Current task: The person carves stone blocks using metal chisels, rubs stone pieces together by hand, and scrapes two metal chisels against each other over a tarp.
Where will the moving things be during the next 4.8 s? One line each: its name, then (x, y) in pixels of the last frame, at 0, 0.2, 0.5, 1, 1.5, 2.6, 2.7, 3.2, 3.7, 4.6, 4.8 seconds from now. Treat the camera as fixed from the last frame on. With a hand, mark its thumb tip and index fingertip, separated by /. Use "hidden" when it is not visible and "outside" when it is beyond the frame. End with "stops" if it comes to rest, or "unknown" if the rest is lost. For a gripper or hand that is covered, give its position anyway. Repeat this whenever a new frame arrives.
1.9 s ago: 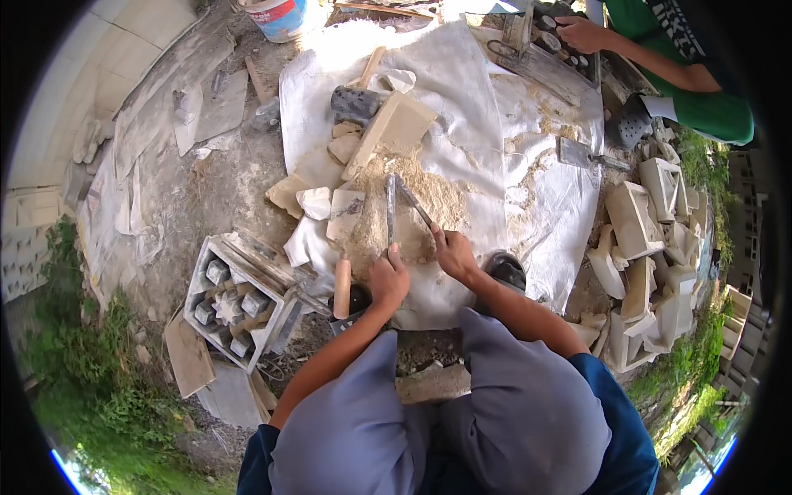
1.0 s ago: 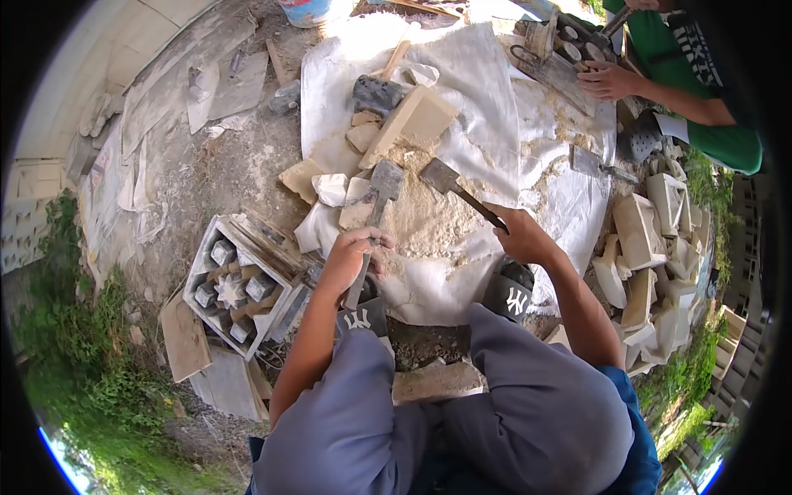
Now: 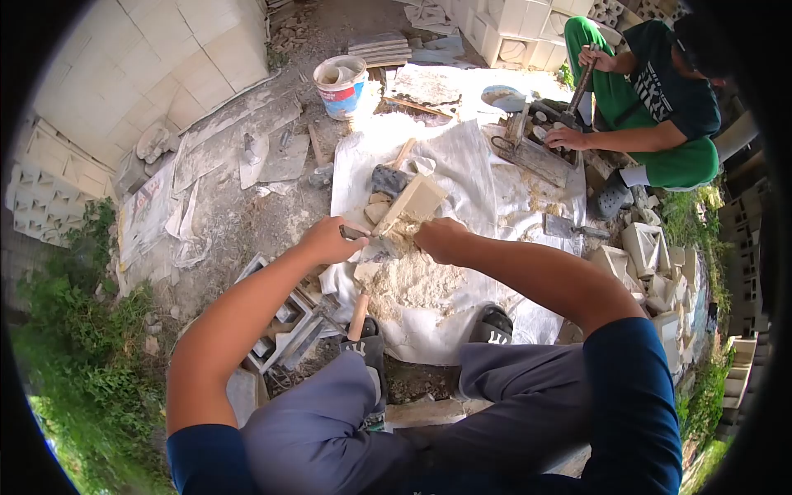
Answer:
flat metal chisel: (369, 240) (371, 241) (368, 236) (366, 249) (377, 289) (417, 293) (418, 295) (426, 290) (435, 287) (398, 306) (388, 306)
flat metal chisel: (407, 238) (405, 236) (397, 223) (451, 243) (444, 270) (461, 285) (465, 285) (481, 281) (500, 279) (469, 293) (455, 289)
left hand: (360, 242)/(359, 234) (365, 240)/(361, 237) (371, 223)/(372, 229) (352, 227)/(368, 244) (349, 264)/(350, 265) (415, 266)/(418, 298) (418, 270)/(419, 301) (421, 267)/(426, 295) (434, 266)/(436, 292) (373, 285)/(382, 290) (364, 287)/(376, 303)
right hand: (436, 248)/(432, 248) (430, 249)/(429, 251) (400, 202)/(412, 205) (489, 204)/(481, 220) (469, 237)/(461, 265) (474, 246)/(473, 273) (478, 246)/(475, 273) (506, 239)/(498, 270) (535, 236)/(525, 268) (504, 262)/(500, 283) (485, 256)/(482, 281)

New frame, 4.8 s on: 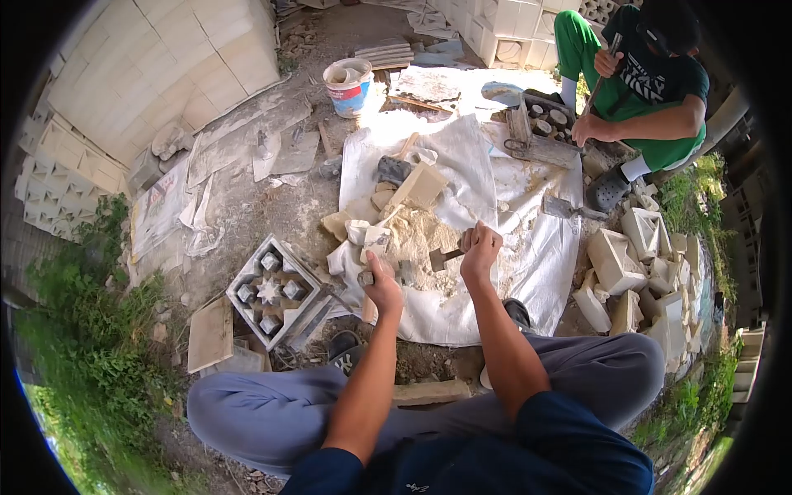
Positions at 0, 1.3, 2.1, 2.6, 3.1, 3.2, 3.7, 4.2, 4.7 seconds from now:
flat metal chisel: (391, 272) (375, 261) (371, 271) (375, 270) (381, 264) (382, 263) (383, 264) (378, 264) (375, 264)
flat metal chisel: (454, 254) (431, 251) (433, 256) (425, 252) (416, 249) (415, 257) (420, 248) (428, 236) (438, 245)
left hand: (369, 254)/(380, 270) (361, 242)/(377, 244) (353, 252)/(359, 249) (351, 251)/(361, 264) (380, 244)/(394, 259) (381, 242)/(395, 260) (382, 242)/(394, 259) (377, 245)/(387, 262) (372, 242)/(386, 256)
right hand: (481, 222)/(479, 246) (434, 222)/(434, 248) (437, 226)/(438, 253) (432, 216)/(430, 242) (413, 221)/(415, 248) (406, 233)/(412, 257) (412, 220)/(415, 247) (420, 216)/(428, 242) (450, 220)/(446, 248)

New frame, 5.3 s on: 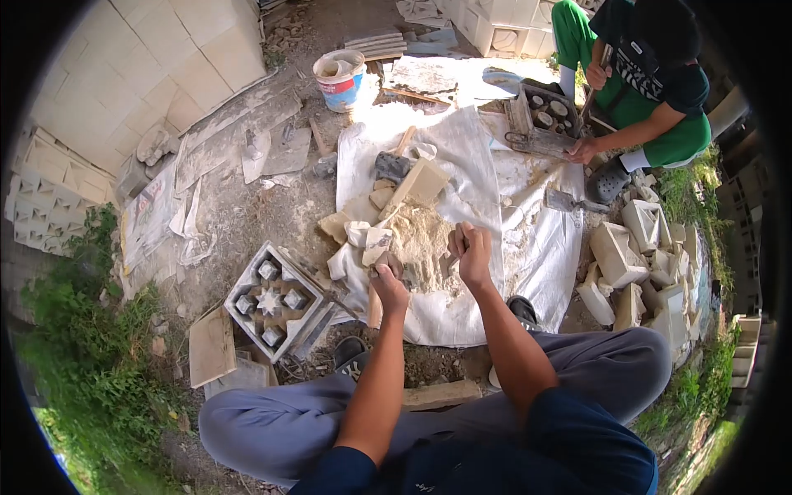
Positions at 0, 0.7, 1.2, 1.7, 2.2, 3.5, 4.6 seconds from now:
flat metal chisel: (391, 267) (407, 276) (408, 285) (405, 284) (411, 285) (429, 280) (455, 271)
flat metal chisel: (459, 251) (469, 261) (453, 274) (454, 281) (458, 279) (475, 279) (483, 274)
left hand: (376, 260)/(394, 272) (406, 267)/(399, 252) (404, 277)/(401, 257) (404, 279)/(399, 258) (412, 274)/(403, 262) (431, 257)/(432, 269) (442, 246)/(450, 273)
right hand: (466, 223)/(466, 249) (480, 233)/(477, 258) (461, 257)/(460, 278) (468, 255)/(463, 285) (478, 248)/(474, 279) (493, 245)/(489, 274) (497, 245)/(492, 273)

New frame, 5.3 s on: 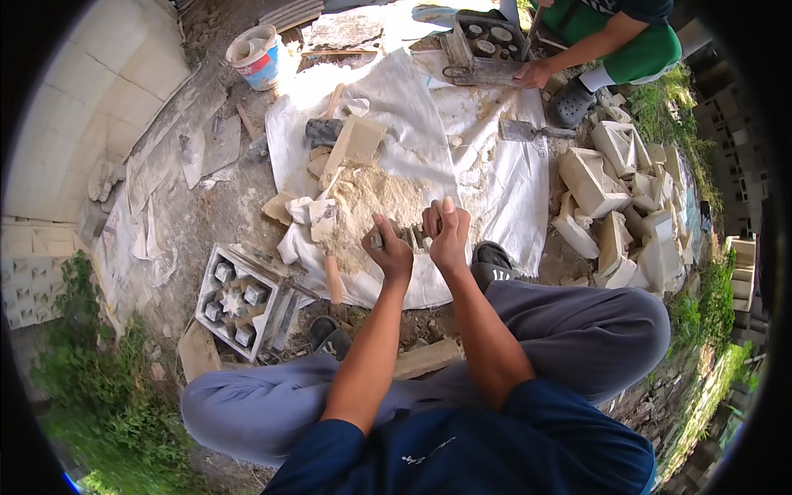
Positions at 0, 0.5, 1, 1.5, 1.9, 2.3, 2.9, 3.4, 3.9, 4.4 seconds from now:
flat metal chisel: (394, 238) (391, 239) (388, 245) (387, 246) (386, 249) (383, 243) (390, 242) (379, 236) (343, 250) (385, 228)
flat metal chisel: (427, 233) (425, 234) (432, 233) (424, 238) (421, 237) (427, 234) (424, 233) (421, 234) (424, 225) (426, 208)
left hand: (382, 214)/(391, 238) (377, 220)/(385, 238) (370, 226)/(379, 246) (377, 231)/(377, 236) (371, 230)/(380, 245) (371, 219)/(383, 237) (366, 222)/(383, 243) (351, 215)/(369, 234) (309, 231)/(327, 248) (371, 206)/(383, 232)
right hand: (449, 199)/(440, 232) (444, 199)/(439, 234) (450, 199)/(443, 234) (442, 202)/(438, 235) (433, 204)/(430, 235) (441, 202)/(438, 234) (436, 201)/(433, 234) (422, 199)/(429, 230) (448, 182)/(445, 215) (443, 183)/(441, 213)

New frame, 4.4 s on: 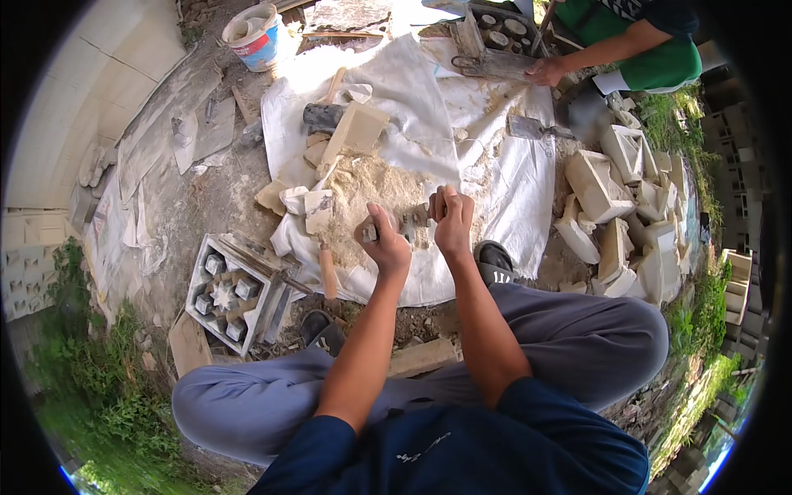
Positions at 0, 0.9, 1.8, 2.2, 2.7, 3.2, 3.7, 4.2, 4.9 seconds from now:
flat metal chisel: (386, 229) (395, 214) (398, 212) (395, 215) (395, 216) (394, 218) (395, 219) (396, 220) (360, 231)
left hand: (373, 205)/(384, 233) (381, 197)/(392, 224) (376, 192)/(392, 220) (374, 196)/(388, 224) (375, 193)/(389, 220) (371, 199)/(386, 226) (374, 200)/(389, 227) (380, 201)/(395, 223) (317, 208)/(335, 234)
right hand: (452, 185)/(447, 216) (479, 180)/(463, 212) (446, 184)/(445, 215) (449, 185)/(444, 216) (462, 183)/(451, 213) (449, 196)/(445, 223) (439, 192)/(438, 218) (450, 187)/(443, 216) (473, 174)/(457, 200)

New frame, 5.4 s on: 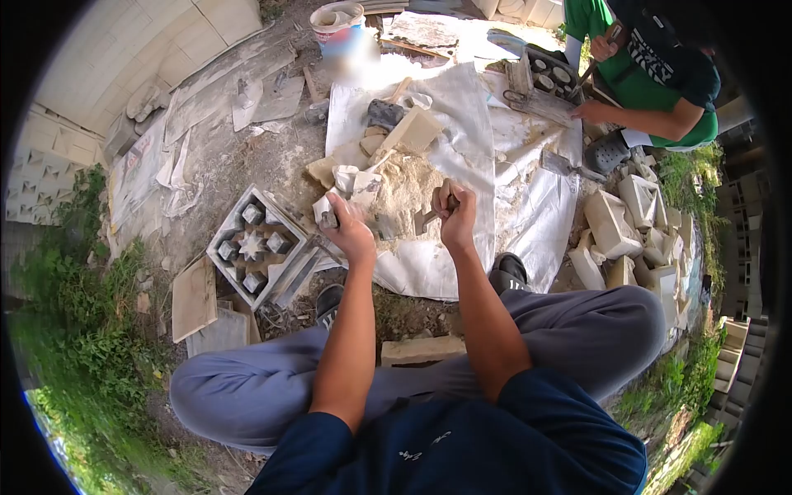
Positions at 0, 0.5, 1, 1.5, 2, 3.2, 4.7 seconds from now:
flat metal chisel: (364, 224) (358, 221) (338, 225) (351, 219) (342, 221) (353, 221) (347, 216)
flat metal chisel: (433, 214) (409, 210) (406, 197) (379, 205) (370, 206) (376, 204) (381, 203)
left hand: (331, 194)/(336, 202) (347, 198)/(356, 213) (321, 203)/(333, 220) (343, 216)/(334, 196) (328, 214)/(316, 197) (346, 214)/(329, 199) (313, 198)/(330, 206)
right hand: (457, 185)/(448, 206) (412, 195)/(410, 214) (411, 179)/(410, 204) (389, 183)/(390, 206) (383, 182)/(383, 207) (398, 176)/(393, 203) (408, 169)/(397, 198)

